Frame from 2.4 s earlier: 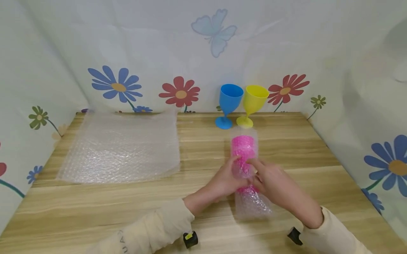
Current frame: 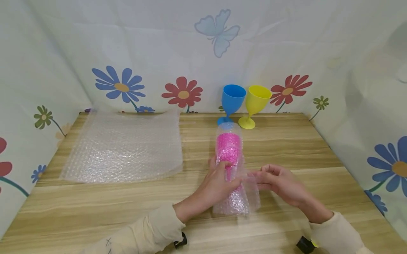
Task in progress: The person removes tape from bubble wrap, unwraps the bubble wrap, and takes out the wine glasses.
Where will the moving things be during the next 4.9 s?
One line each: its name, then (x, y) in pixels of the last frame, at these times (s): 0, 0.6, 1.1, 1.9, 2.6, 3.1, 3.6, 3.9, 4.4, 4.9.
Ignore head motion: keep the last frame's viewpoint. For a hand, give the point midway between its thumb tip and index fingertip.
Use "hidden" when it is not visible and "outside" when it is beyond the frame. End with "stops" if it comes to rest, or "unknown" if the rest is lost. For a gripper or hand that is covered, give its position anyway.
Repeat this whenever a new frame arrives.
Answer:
clear bubble wrap sheet: (233, 173) (234, 173) (233, 173) (225, 183) (224, 183) (225, 183) stops
left hand: (231, 171) (231, 172) (228, 172) (220, 154) (220, 153) (221, 152) (222, 152) stops
right hand: (254, 175) (260, 155) (238, 157) (233, 165) (234, 159) (233, 159) (229, 157) stops

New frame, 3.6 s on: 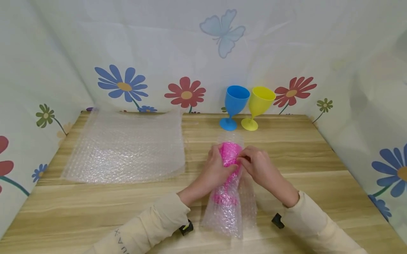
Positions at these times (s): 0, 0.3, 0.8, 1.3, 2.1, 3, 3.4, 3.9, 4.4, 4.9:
pink plastic wine glass: (230, 164) (230, 163) (232, 164) (231, 164) (232, 164) (229, 162) (227, 162) (221, 162) stops
right hand: (233, 159) (230, 160) (231, 158) (231, 159) (237, 156) (246, 148) (246, 146) (248, 145) (249, 158) (235, 183)

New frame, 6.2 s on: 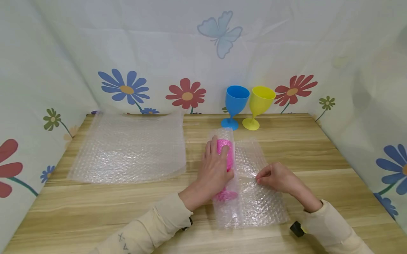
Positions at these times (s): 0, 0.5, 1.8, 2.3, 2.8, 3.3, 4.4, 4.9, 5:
pink plastic wine glass: (225, 161) (222, 159) (222, 158) (221, 157) (218, 158) (221, 156) (220, 155) stops
left hand: (224, 158) (231, 159) (226, 157) (222, 156) (219, 156) (223, 155) (219, 154) (213, 153) (211, 153)
right hand: (252, 181) (259, 177) (265, 174) (265, 176) (264, 172) (246, 171) (233, 164) (225, 153) (223, 152)

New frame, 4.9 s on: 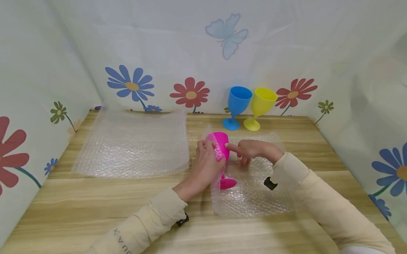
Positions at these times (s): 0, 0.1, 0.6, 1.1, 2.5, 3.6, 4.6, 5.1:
pink plastic wine glass: (220, 152) (219, 153) (219, 152) (217, 153) (230, 154) (232, 154) (244, 163) (252, 170)
clear bubble wrap sheet: (250, 174) (249, 175) (249, 173) (246, 173) (260, 172) stops
left hand: (215, 151) (213, 151) (217, 152) (210, 152) (208, 154) (206, 163) stops
right hand: (227, 152) (225, 151) (225, 152) (215, 152) (223, 151) (225, 150) (239, 159) (245, 167)

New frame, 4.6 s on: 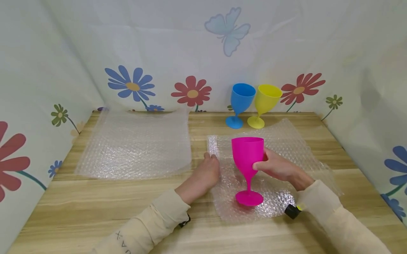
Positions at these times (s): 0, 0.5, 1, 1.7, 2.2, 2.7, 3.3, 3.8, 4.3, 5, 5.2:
pink plastic wine glass: (248, 163) (256, 172) (258, 175) (260, 164) (259, 140) (257, 125) (248, 113) (240, 105) (224, 101) (218, 105) (217, 106)
right hand: (242, 159) (249, 168) (253, 173) (253, 162) (250, 139) (246, 122) (239, 110) (230, 103) (216, 99) (211, 103) (210, 103)

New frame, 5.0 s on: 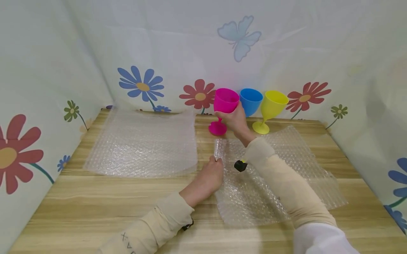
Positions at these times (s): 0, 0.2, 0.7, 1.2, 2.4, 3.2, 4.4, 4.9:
clear bubble wrap sheet: (272, 178) (271, 178) (271, 183) (255, 203) (194, 206) (144, 176) hidden hidden
left hand: (214, 167) (214, 167) (213, 169) (212, 169) (166, 153) (97, 114) unknown

